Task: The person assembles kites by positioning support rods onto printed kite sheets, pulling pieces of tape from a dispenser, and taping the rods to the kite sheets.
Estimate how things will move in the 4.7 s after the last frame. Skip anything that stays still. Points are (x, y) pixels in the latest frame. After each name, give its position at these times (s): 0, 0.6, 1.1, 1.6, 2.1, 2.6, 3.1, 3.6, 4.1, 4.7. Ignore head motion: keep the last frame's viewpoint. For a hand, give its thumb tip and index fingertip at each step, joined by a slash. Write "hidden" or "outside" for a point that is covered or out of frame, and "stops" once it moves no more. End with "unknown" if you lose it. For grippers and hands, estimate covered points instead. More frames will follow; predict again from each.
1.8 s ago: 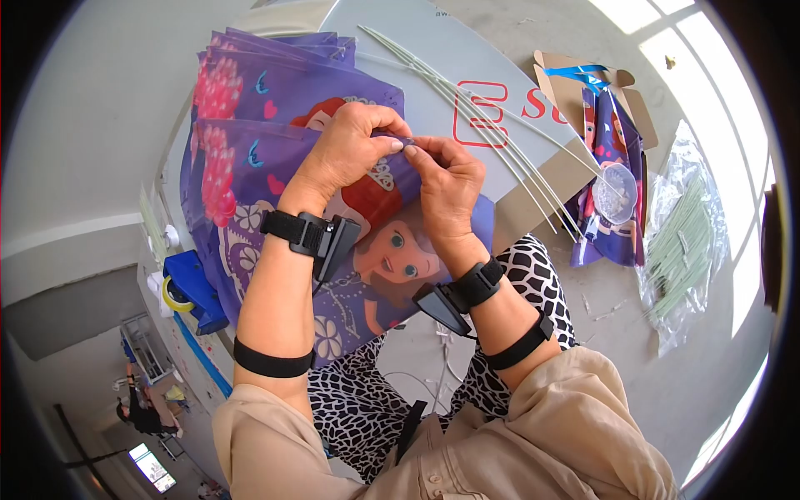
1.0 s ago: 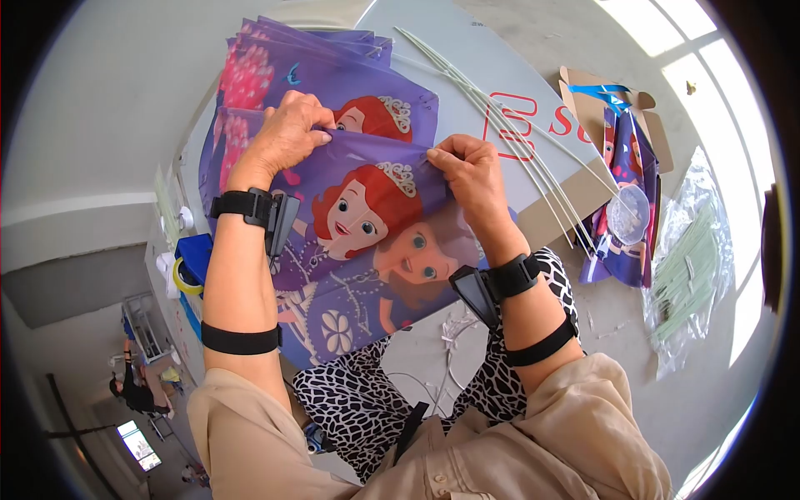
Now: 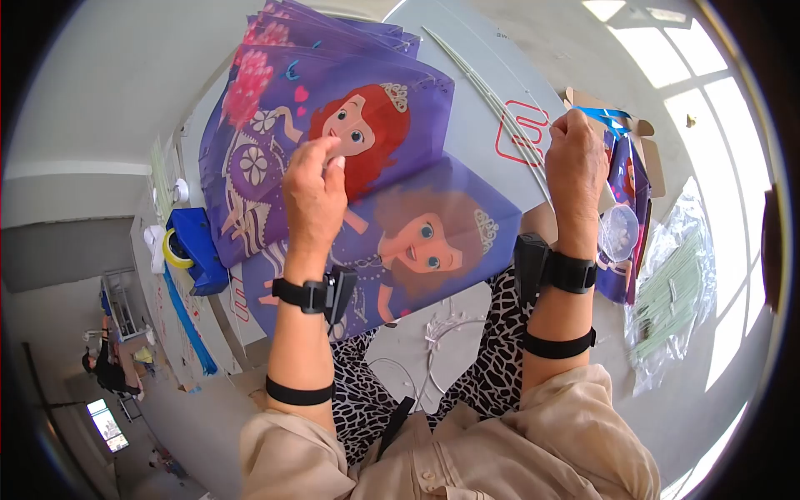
thin pale green support rod: (531, 140) (453, 213) (393, 268) (378, 245) (375, 246) (371, 250) (374, 247) (362, 252) stops
thin white support rod: (229, 312) (229, 312) (229, 312) (229, 312) (229, 312) (229, 312) (229, 312) (232, 319) (256, 347) (233, 349)
left hand: (338, 160)/(335, 141) (357, 352)/(357, 349) (303, 326)/(302, 323) (304, 285)/(301, 283) (309, 282)/(306, 281) (312, 280)/(309, 280) (313, 279)/(311, 279) (240, 323)/(233, 321) (295, 406)/(294, 411) (183, 292)/(184, 286)
right hand: (557, 127)/(560, 129) (382, 308)/(382, 312) (404, 298)/(399, 289) (385, 262)/(384, 255) (384, 263)/(383, 256) (380, 264)/(377, 258) (381, 262)/(379, 257) (359, 276)/(352, 267) (266, 375)/(277, 377) (260, 393)/(266, 401)

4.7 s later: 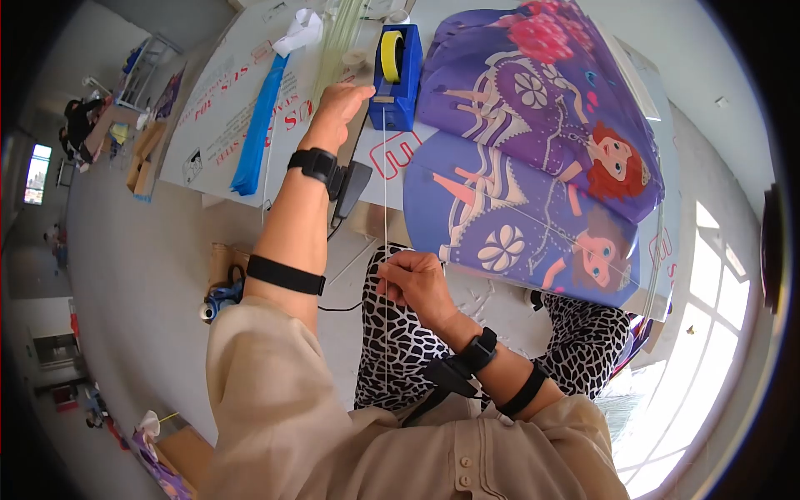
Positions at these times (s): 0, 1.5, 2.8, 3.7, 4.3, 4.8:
thin white support rod: (385, 194) (392, 125) stops
strip of clear tape: (379, 95) (366, 266) (352, 248) (601, 263) (585, 238) (585, 238)
left hand: (376, 89)/(367, 86) (340, 382)/(335, 388) (328, 389)/(324, 389) (459, 227)/(457, 225) (473, 173)/(472, 174) (470, 175)/(469, 176)
right hand: (383, 267)/(381, 281) (404, 167)/(404, 179) (385, 133)/(392, 129) (650, 296)/(649, 300) (640, 286)/(639, 292) (641, 287)/(641, 293)

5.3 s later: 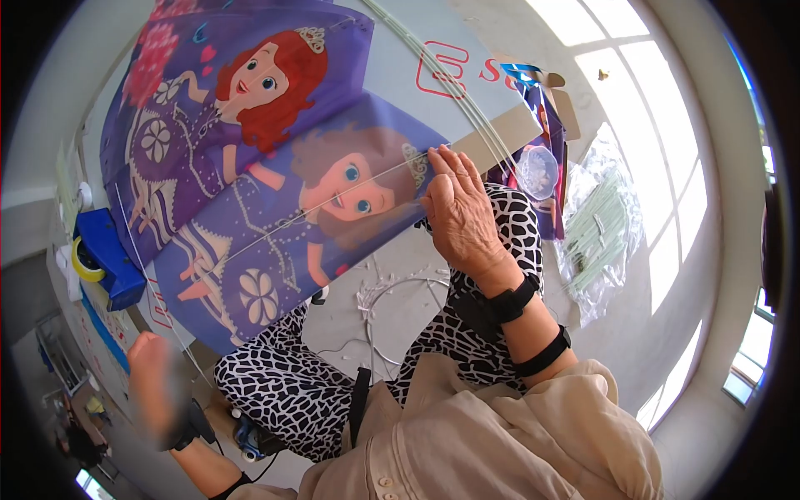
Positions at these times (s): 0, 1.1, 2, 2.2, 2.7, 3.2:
strip of clear tape: (288, 222) (288, 229) (286, 288) (304, 342) (583, 120) (588, 240)
left hand: (164, 347)/(162, 349) (172, 353)/(171, 353) (171, 449)/(164, 448) outside unknown
right hand: (431, 196)/(438, 184) (425, 208)/(430, 185) (432, 201)/(436, 191) (432, 201)/(435, 187) (437, 193)/(437, 177) (418, 215)/(442, 185)

